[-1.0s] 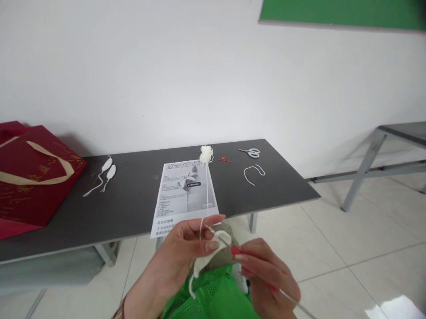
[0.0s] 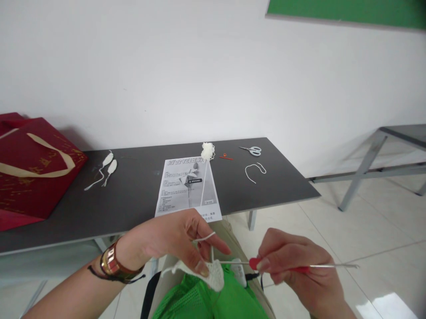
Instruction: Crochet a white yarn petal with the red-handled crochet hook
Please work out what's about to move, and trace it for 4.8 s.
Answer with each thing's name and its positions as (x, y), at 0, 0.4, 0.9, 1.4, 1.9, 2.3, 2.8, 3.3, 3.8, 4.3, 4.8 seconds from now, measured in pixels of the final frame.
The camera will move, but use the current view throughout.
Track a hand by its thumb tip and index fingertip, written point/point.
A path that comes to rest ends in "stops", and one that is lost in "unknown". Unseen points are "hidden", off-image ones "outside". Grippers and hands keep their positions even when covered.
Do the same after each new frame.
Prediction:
red-handled crochet hook: (283, 266) (284, 263) (244, 228) (236, 227) (234, 228) (242, 232) (232, 256) (254, 259) (256, 249) (253, 258) (262, 256)
unfinished white crochet petal: (209, 274) (207, 279) (217, 244) (213, 241) (214, 238) (214, 238) (217, 233) (222, 233) (219, 230) (217, 235) (215, 262)
left hand: (207, 281)/(230, 256) (208, 289)/(230, 263) (216, 243)/(227, 234) (217, 245)/(227, 223) (217, 234)/(223, 218) (215, 236)/(222, 217) (222, 235)/(221, 220) (221, 235)/(223, 202) (219, 230)/(223, 216) (224, 236)/(222, 208) (220, 266)/(235, 232)
right hand: (270, 271)/(263, 271) (274, 264)/(263, 269) (244, 221)/(240, 223) (233, 223)/(227, 223) (235, 222)/(230, 225) (240, 228)/(236, 226) (227, 264)/(225, 252) (246, 252)/(243, 242) (242, 245)/(240, 238) (245, 251)/(238, 246) (258, 259)/(250, 253)

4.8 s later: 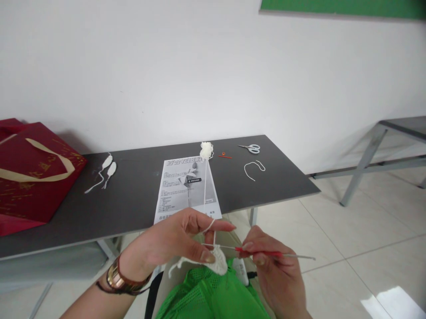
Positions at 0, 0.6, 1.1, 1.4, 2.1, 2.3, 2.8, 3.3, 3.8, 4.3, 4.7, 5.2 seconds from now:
red-handled crochet hook: (260, 253) (267, 251) (271, 259) (272, 265) (264, 247) (266, 247) (269, 260) (268, 258) (266, 255) (238, 210) (221, 175) (212, 163)
unfinished white crochet petal: (213, 260) (205, 265) (204, 269) (203, 272) (208, 269) (206, 274) (198, 287) (203, 281) (197, 284) (201, 219) (207, 184) (201, 171)
left hand: (218, 263)/(233, 230) (208, 270)/(230, 236) unknown
right hand: (256, 255)/(248, 250) (267, 254)/(256, 249) (260, 264)/(255, 266) (261, 268)/(251, 271) (262, 252)/(254, 249) (262, 252)/(256, 249) (260, 265)/(255, 268) (259, 264)/(255, 259) (262, 265)/(254, 261) (237, 205)/(233, 209) (218, 172)/(217, 175) (207, 160)/(203, 159)

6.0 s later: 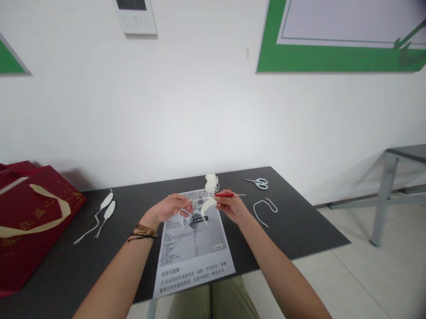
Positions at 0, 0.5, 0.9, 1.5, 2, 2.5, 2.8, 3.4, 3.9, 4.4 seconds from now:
red-handled crochet hook: (221, 198) (222, 194) (222, 199) (221, 195) (221, 196) (214, 214) (221, 201) (223, 195) (225, 196) (224, 202)
unfinished white crochet petal: (205, 206) (206, 200) (205, 201) (205, 206) (205, 208) (204, 204) (206, 210) (206, 215) stops
left hand: (191, 201)/(196, 201) (198, 189)/(201, 182) (208, 197)/(195, 178) (206, 206)/(197, 182) (206, 206)/(198, 183) (205, 203)/(203, 187) (205, 210)/(207, 190) (206, 215)/(210, 194) stops

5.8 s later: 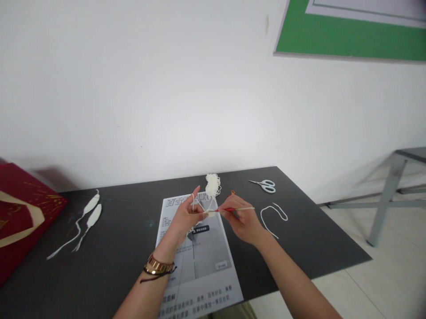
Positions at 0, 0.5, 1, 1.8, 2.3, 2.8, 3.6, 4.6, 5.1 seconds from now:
red-handled crochet hook: (228, 209) (232, 199) (225, 201) (223, 206) (232, 205) (234, 207) (227, 202) (225, 205) (221, 215)
unfinished white crochet petal: (208, 214) (209, 221) (209, 211) (205, 212) (205, 219) (204, 226) (209, 212) (208, 210) (203, 215)
left hand: (209, 214)/(199, 188) (209, 221)/(208, 195) (210, 212)/(202, 187) (205, 212)/(205, 193) (203, 220)/(209, 196) (202, 228)/(213, 203) (210, 216)/(210, 205) (209, 212)/(201, 187) (209, 211)/(208, 194)
right hand: (222, 210)/(220, 214) (229, 194)/(228, 200) (223, 196)/(220, 200) (220, 207)/(215, 207) (230, 204)/(227, 205) (232, 209)/(231, 209) (226, 198)/(222, 200) (222, 203)/(217, 203) (219, 215)/(214, 212)

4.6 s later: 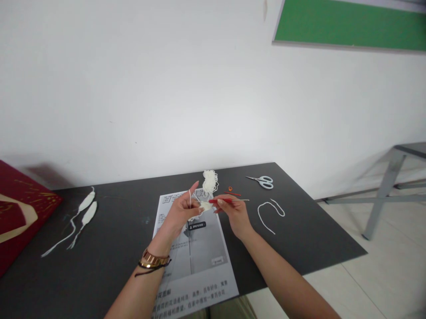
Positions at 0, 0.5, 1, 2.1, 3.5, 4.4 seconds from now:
red-handled crochet hook: (221, 201) (217, 212) (227, 201) (227, 200) (220, 208) (220, 216)
unfinished white crochet petal: (204, 206) (200, 212) (201, 214) (204, 221) (206, 208) (204, 207)
left hand: (205, 209)/(198, 183) (205, 208)/(205, 190) (199, 216)/(204, 192) (203, 223)/(210, 202) (209, 207)/(208, 194) (208, 207)/(201, 186)
right hand: (219, 200)/(214, 199) (215, 211)/(210, 208) (226, 201)/(222, 202) (226, 196)/(223, 199) (215, 208)/(211, 206) (216, 214)/(212, 210)

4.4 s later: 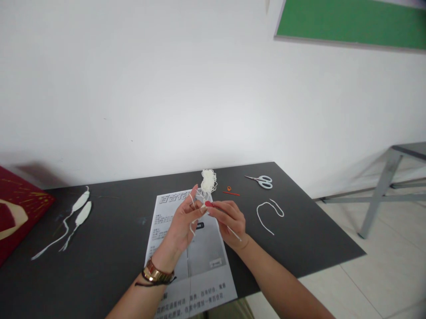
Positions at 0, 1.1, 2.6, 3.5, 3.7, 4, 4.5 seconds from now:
red-handled crochet hook: (218, 216) (228, 203) (218, 223) (215, 219) (219, 215) (225, 209) (229, 204)
unfinished white crochet petal: (202, 207) (205, 230) (200, 208) (201, 201) (201, 202) (201, 205) (204, 219)
left hand: (206, 207)/(199, 185) (205, 232)/(213, 210) (198, 201)/(200, 198) (200, 201)/(196, 188) (200, 202)/(196, 185) (200, 202)/(201, 199) (204, 213)/(207, 211)
right hand: (214, 215)/(210, 210) (228, 197)/(225, 203) (215, 222)/(204, 220) (215, 219)/(203, 214) (215, 215)/(207, 210) (220, 208)/(215, 208) (226, 200)/(223, 206)

